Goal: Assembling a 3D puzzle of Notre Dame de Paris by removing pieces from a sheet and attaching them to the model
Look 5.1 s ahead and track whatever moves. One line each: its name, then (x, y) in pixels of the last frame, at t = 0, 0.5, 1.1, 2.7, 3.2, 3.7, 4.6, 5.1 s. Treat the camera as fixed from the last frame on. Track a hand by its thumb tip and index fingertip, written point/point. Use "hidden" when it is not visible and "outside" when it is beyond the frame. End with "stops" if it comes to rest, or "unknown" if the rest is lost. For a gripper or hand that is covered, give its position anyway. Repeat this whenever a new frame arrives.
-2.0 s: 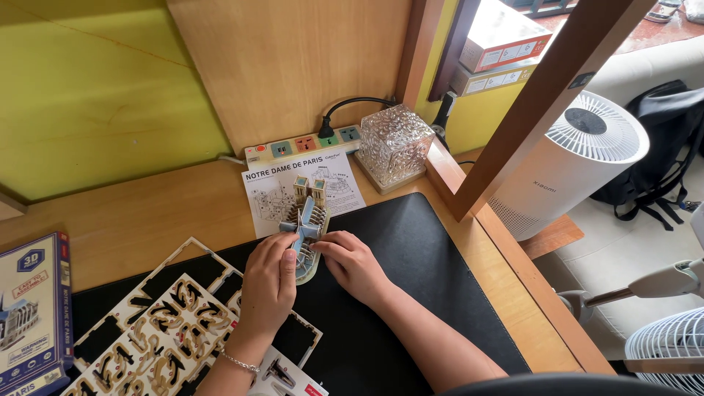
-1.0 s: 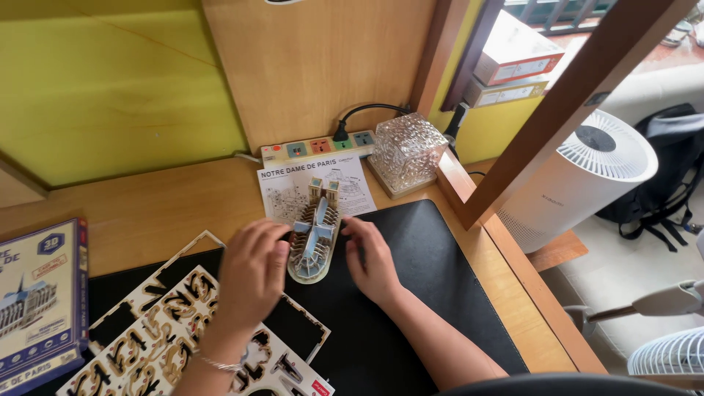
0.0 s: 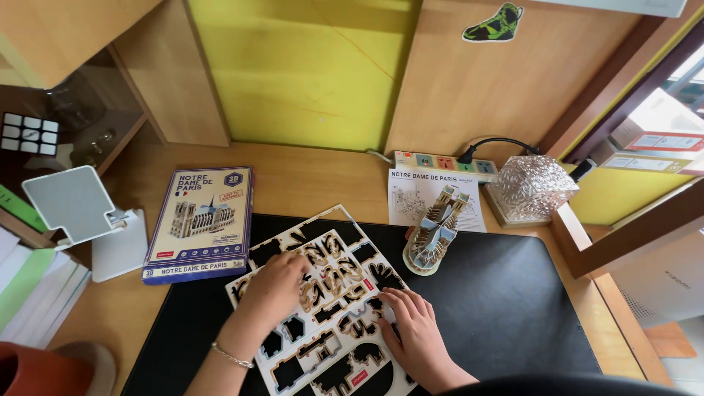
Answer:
puzzle sheet with buttress pieces: (328, 323) (332, 320) (346, 301) (356, 278) (351, 295) (346, 299) (319, 313) (321, 315)
small buttress puzzle piece: hidden hidden hidden hidden hidden hidden (305, 298) (310, 283)
left hand: (291, 284)/(306, 275) (317, 321)/(309, 288) (352, 297)/(343, 260) (359, 289)/(348, 254) (349, 303)/(330, 287) (343, 298)/(321, 276) (305, 297)/(295, 306) (316, 276)/(312, 281)
right hand: (380, 320)/(380, 296) (386, 279)/(362, 291) (402, 288)/(362, 270) unknown

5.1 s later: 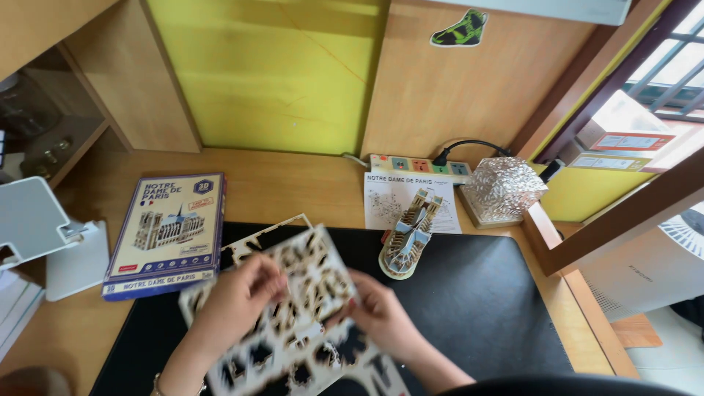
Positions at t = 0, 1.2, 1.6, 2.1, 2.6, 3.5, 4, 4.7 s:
puzzle sheet with buttress pieces: (290, 324) (277, 295) stops
small buttress puzzle piece: (279, 293) (431, 261) (415, 271) (436, 252) (430, 251) (426, 250) (425, 251) (421, 255)
left hand: (285, 285)/(281, 291) (424, 269)/(425, 259) (412, 279)/(412, 265) (386, 260)/(388, 246) (397, 269)/(404, 243) (393, 274)/(410, 247) (393, 274)/(411, 247) (412, 260)/(414, 247)
right hand: (341, 303)/(332, 277) (429, 274)/(432, 267) (414, 281)/(412, 274) (440, 261)/(438, 255) (439, 255)/(438, 254) (428, 253)/(428, 251) (428, 254)/(426, 253) (423, 256)/(424, 255)

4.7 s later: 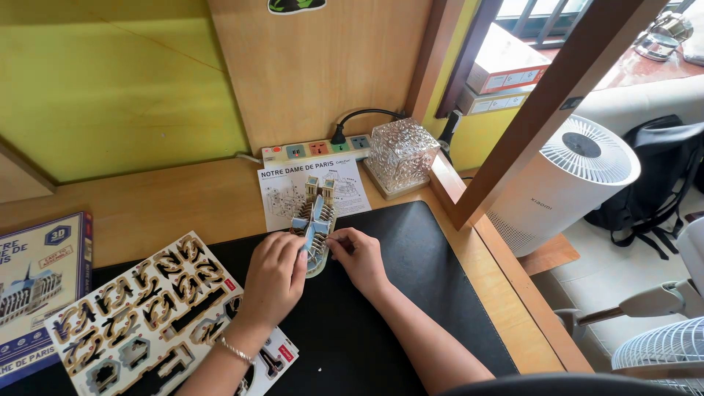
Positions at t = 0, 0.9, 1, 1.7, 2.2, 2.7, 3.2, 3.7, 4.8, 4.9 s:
left hand: (307, 253)/(308, 238) (315, 233)/(302, 234) (316, 233)/(303, 234) (314, 232)/(304, 235) (309, 234)/(306, 241) (308, 234)/(307, 241) (308, 234)/(305, 242) (309, 233)/(306, 240) stops

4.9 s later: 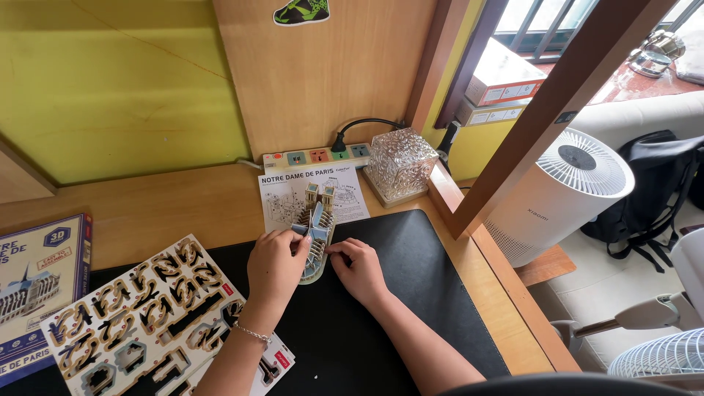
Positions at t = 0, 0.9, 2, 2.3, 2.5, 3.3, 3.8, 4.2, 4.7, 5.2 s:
Notre Dame cathedral model: (315, 232) (317, 237) (314, 211) (322, 209) (322, 225) (314, 226) (295, 237) (269, 250) (267, 258) (278, 261)
thin grey cathedral spire: hidden hidden (324, 192) (350, 185) (349, 189) (332, 186) (311, 216) (279, 231) (273, 236) (290, 242)
left hand: (307, 236)/(302, 246) (280, 223)/(294, 221) (305, 239)/(294, 227) (302, 242)/(291, 213) (261, 238)/(286, 206) (249, 232)/(266, 229) (235, 237)/(257, 231) (227, 237)/(254, 225) (232, 238)/(266, 228) (239, 240)/(272, 232)
right hand: (335, 255)/(327, 252) (343, 261)/(336, 243) (359, 235)/(348, 219) (372, 232)/(360, 219) (382, 234)/(366, 223) (376, 236)/(359, 230) (344, 251)/(333, 242) (306, 287)/(298, 272) (300, 300)/(295, 283) (319, 226)/(313, 222)

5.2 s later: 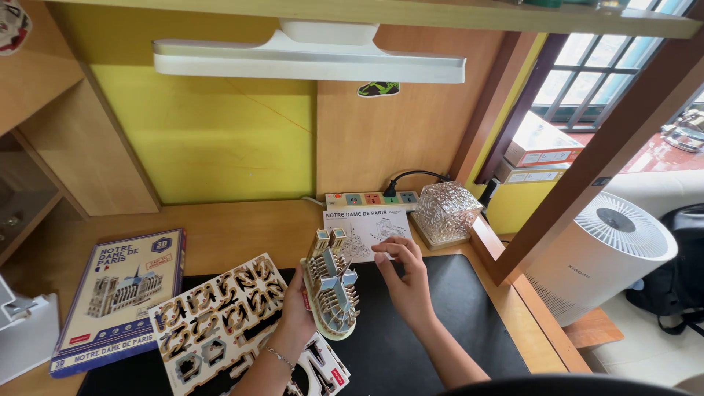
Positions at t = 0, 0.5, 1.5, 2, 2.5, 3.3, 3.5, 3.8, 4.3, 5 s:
Notre Dame cathedral model: (330, 288) (334, 292) (336, 293) (333, 287) (330, 287) (327, 287) (326, 287) (325, 283) (317, 270) (329, 256)
thin grey cathedral spire: (342, 272) (348, 275) (353, 273) (354, 270) (356, 269) (357, 271) (357, 271) (353, 269) (337, 246) (347, 236)
left hand: (300, 265)/(327, 262) (305, 265)/(332, 265) (305, 266)/(333, 266) (296, 267)/(323, 260) (291, 271)/(317, 259) (289, 274)/(313, 262) (288, 274)/(311, 260) (287, 271)/(311, 256) (274, 268)/(301, 249) (285, 263)/(280, 244)
right hand: (377, 257)/(372, 253) (348, 272)/(350, 269) (350, 276)/(356, 274) (354, 273)/(358, 277) (353, 276)/(357, 280) (352, 278)/(354, 281) (352, 278)/(353, 281) (351, 276)/(354, 281) (357, 291)/(347, 264) (351, 299)/(368, 248)

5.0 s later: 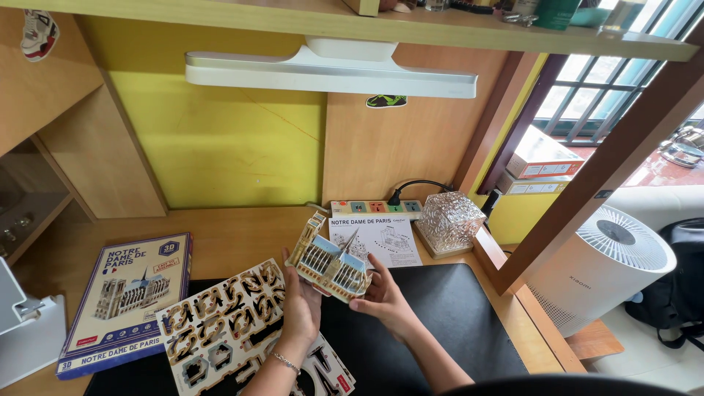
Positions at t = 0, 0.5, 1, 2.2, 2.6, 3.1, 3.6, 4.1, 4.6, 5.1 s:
Notre Dame cathedral model: (331, 262) (328, 260) (340, 271) (353, 250) (358, 255) (368, 328) (369, 311) (376, 310) (386, 309) (384, 306)
thin grey cathedral spire: (349, 242) (331, 239) (346, 253) hidden hidden (369, 247) (371, 250) (385, 246) (396, 280) (390, 279)
left hand: (288, 268)/(283, 250) (296, 264)/(306, 259) (309, 266)/(317, 266) (303, 256)/(302, 252) (324, 234)/(324, 242) (339, 337)/(351, 345) (375, 353)/(350, 308) (377, 353)/(358, 311) (371, 286)/(376, 282) (368, 288)/(373, 283)
right hand: (352, 304)/(369, 254) (343, 299)/(373, 251) (385, 271)/(341, 269) (401, 277)/(394, 278) (385, 273)/(374, 272) (391, 307)/(379, 301) (374, 237)/(386, 256) (386, 238)/(387, 245) (397, 271)/(397, 275) (395, 279)/(394, 270)

